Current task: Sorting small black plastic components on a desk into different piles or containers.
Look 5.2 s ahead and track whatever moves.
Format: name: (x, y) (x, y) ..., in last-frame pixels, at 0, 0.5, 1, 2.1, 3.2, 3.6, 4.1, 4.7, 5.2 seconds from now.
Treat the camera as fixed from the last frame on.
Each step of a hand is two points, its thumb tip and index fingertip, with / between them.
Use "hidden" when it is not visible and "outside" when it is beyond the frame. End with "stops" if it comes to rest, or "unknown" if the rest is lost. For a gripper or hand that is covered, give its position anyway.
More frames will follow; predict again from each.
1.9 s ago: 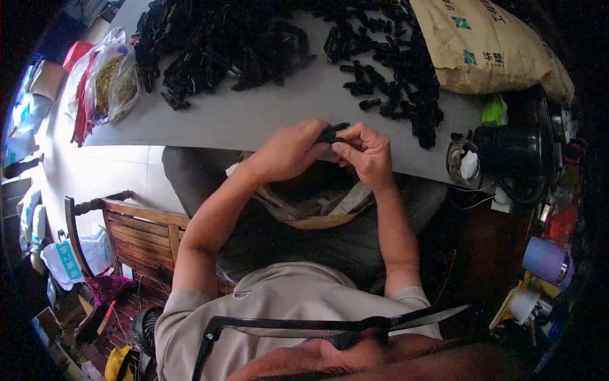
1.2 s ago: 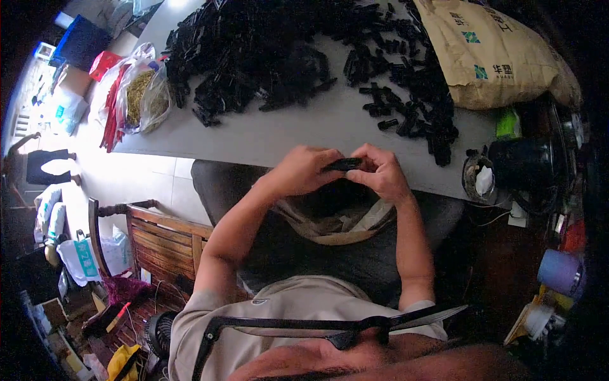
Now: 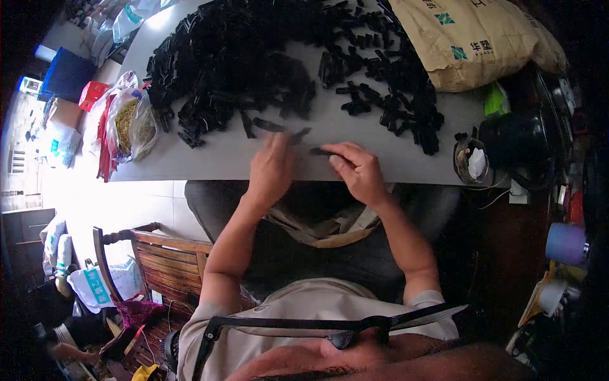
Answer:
long black plastic piece: (299, 136) (321, 158) (320, 172) hidden hidden hidden hidden hidden hidden
small black plastic insert: (322, 151) (326, 165) (330, 170) hidden hidden hidden hidden hidden hidden
long black plastic piece: (269, 125) (269, 125) (269, 125) (287, 135) (320, 157) (322, 163) (323, 157) stops
small black plastic insert: hidden hidden hidden (354, 121) (328, 160) stops
left hand: (287, 153)/(285, 137) (319, 177)/(316, 154) (319, 184)/(311, 174) (290, 150)/(291, 131) (318, 172)/(316, 153) (317, 177)/(315, 162) (321, 172)/(321, 151) stops
right hand: (333, 159)/(327, 148) (329, 167)/(328, 161) (327, 176)/(329, 164) (360, 130)/(362, 121) (332, 162)/(332, 157) (329, 169)/(329, 155) (332, 165)/(335, 150) (335, 167)/(337, 160) (332, 168)/(334, 162)

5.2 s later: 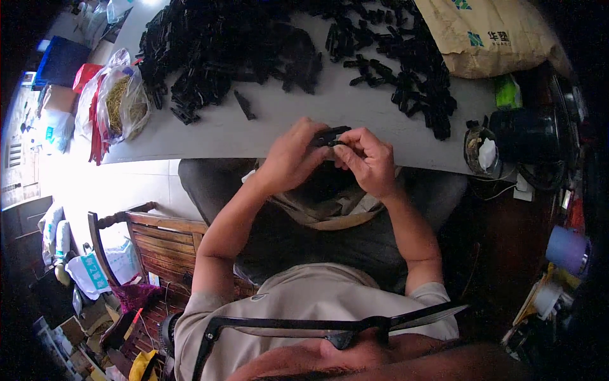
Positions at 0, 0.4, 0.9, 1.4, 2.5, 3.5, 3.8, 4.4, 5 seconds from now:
long black plastic piece: (330, 134) (327, 141) (326, 149) hidden hidden hidden hidden hidden hidden
long black plastic piece: (245, 105) (245, 105) (245, 105) (249, 101) (327, 123) (326, 137) (324, 148) hidden hidden
small black plastic insert: hidden hidden (360, 81) (358, 80) (340, 128) (333, 141) (335, 147) hidden hidden
small black plastic insert: hidden hidden hidden hidden (378, 79) (378, 79) (378, 79) (378, 79) (362, 99)
left hand: (324, 154)/(325, 128) (322, 158)/(322, 137) (323, 162)/(316, 145) (252, 112)/(237, 109) (316, 140)/(320, 126) (324, 155)/(325, 131) (321, 161)/(321, 146) (298, 106)/(295, 88) (274, 116)/(269, 104)
right hand: (338, 147)/(340, 141) (334, 147)/(339, 133) (336, 151)/(342, 143) (360, 95)/(364, 77) (335, 132)/(335, 125) (337, 144)/(340, 137) (331, 153)/(334, 141) (344, 140)/(348, 127) (365, 107)/(368, 98)

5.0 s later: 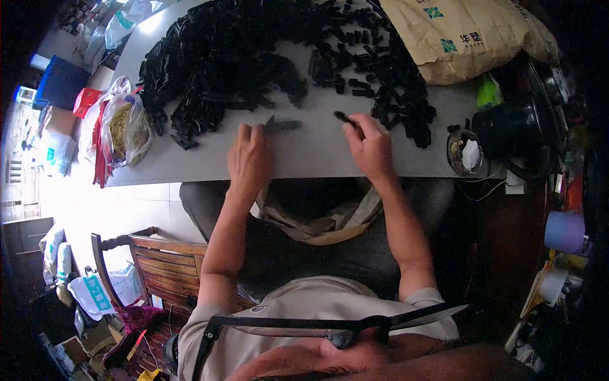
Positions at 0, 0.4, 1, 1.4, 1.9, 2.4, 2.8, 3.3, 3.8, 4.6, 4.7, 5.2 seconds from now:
long black plastic piece: (267, 124) (260, 119) (313, 157) (311, 169) hidden hidden hidden hidden hidden hidden hidden hidden
small black plastic insert: (344, 118) (316, 141) (316, 163) (319, 167) hidden hidden hidden hidden hidden hidden hidden hidden
long black plastic piece: (285, 126) (285, 126) (285, 126) (285, 126) (285, 126) (294, 131) (296, 136) (311, 149) (310, 167) hidden hidden hidden
small black plastic insert: hidden hidden hidden hidden hidden (351, 109) (332, 138) (319, 155) (324, 166) hidden hidden hidden
left hand: (266, 140)/(261, 129) (255, 138)/(251, 126) (311, 174)/(309, 152) (309, 183)/(307, 168) (290, 146)/(286, 126) (288, 146)/(283, 133) (297, 150)/(294, 134) (314, 166)/(311, 145) (312, 179)/(307, 167) (253, 124)/(248, 106) (246, 121)/(242, 104) (270, 140)/(268, 129)
right hand: (349, 125)/(351, 116) (327, 147)/(325, 137) (320, 166)/(320, 160) (316, 173)/(318, 159) (333, 158)/(334, 149) (355, 114)/(352, 101) (333, 143)/(328, 128) (326, 159)/(326, 151) (319, 170)/(321, 156) (331, 175)/(330, 163) (345, 151)/(349, 139) (362, 127)/(367, 117)

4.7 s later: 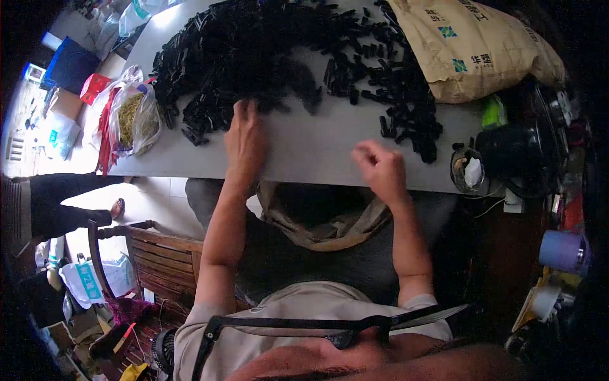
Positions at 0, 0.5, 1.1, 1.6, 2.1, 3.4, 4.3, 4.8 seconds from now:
long black plastic piece: hidden (287, 132) (310, 144) (326, 159) (319, 172) hidden hidden hidden
small black plastic insert: hidden (369, 127) (332, 159) (331, 165) (329, 171) hidden hidden hidden
left hand: (258, 123)/(255, 106) (280, 143)/(280, 133) (310, 157)/(305, 137) (321, 176)/(318, 154) (317, 183)/(316, 171) (313, 162)/(314, 167) (326, 135)/(320, 138) (315, 137)/(315, 141)
right hand: (353, 160)/(357, 149) (371, 138)/(376, 128) (341, 160)/(341, 149) (333, 169)/(332, 162) (326, 180)/(328, 166) (322, 193)/(322, 179) (348, 156)/(345, 166) (501, 311)/(504, 311)

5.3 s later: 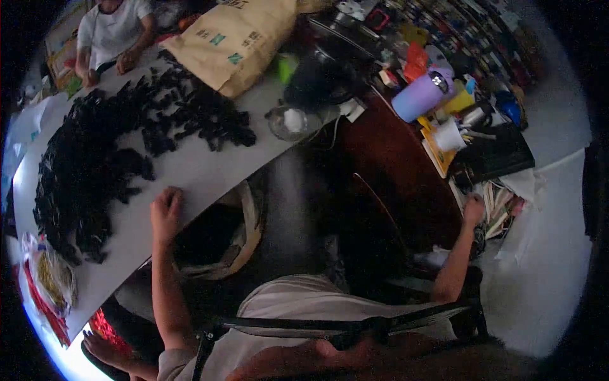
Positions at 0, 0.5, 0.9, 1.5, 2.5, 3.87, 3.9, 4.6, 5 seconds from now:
dark mug: (463, 176) (462, 171) (413, 170) (261, 97) (249, 96) stops
black electric kettle: (317, 81) (317, 81) (317, 81) (317, 81) (327, 78) (329, 90) (327, 90) (317, 82) (316, 82)
right hand: (470, 192)/(467, 191) (468, 184)/(466, 184) (426, 183)/(428, 181) (265, 107)/(272, 106) (351, 88)/(370, 88) (345, 64)/(348, 53) (341, 64)/(343, 53) (316, 56)/(321, 38) (316, 55)/(320, 41)

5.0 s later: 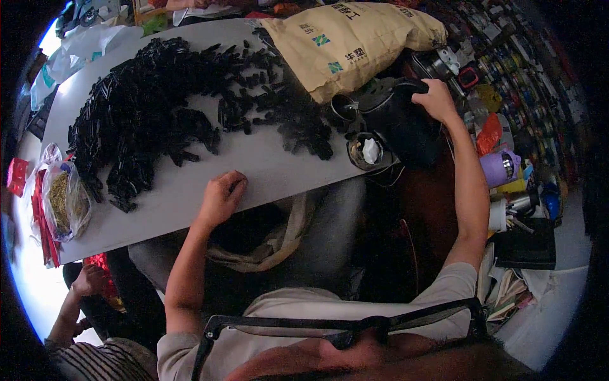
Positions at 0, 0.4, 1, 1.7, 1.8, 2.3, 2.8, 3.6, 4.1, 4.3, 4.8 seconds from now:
black electric kettle: (402, 121) (403, 121) (404, 122) (425, 124) (424, 118) (396, 119) (407, 117) (407, 119) (409, 117) (424, 119) (403, 114)
left hand: (243, 183)/(242, 182) (243, 184)/(242, 182) (244, 183)/(243, 181) (334, 215)/(331, 217) (316, 213)/(313, 214) (392, 208)/(394, 203) (391, 234)/(396, 226) (285, 197)/(282, 192) (233, 182)/(233, 182) (327, 214)/(338, 205) (394, 249)/(403, 241)
right hand: (415, 98)/(421, 85) (415, 97)/(420, 87) (415, 95)/(419, 87) (449, 114)/(456, 109) (452, 121)/(460, 117) (432, 133)/(439, 137) (427, 136)/(429, 136) (428, 142)/(428, 144) (428, 133)/(428, 134) (425, 128)/(427, 128) (425, 172)/(431, 174)

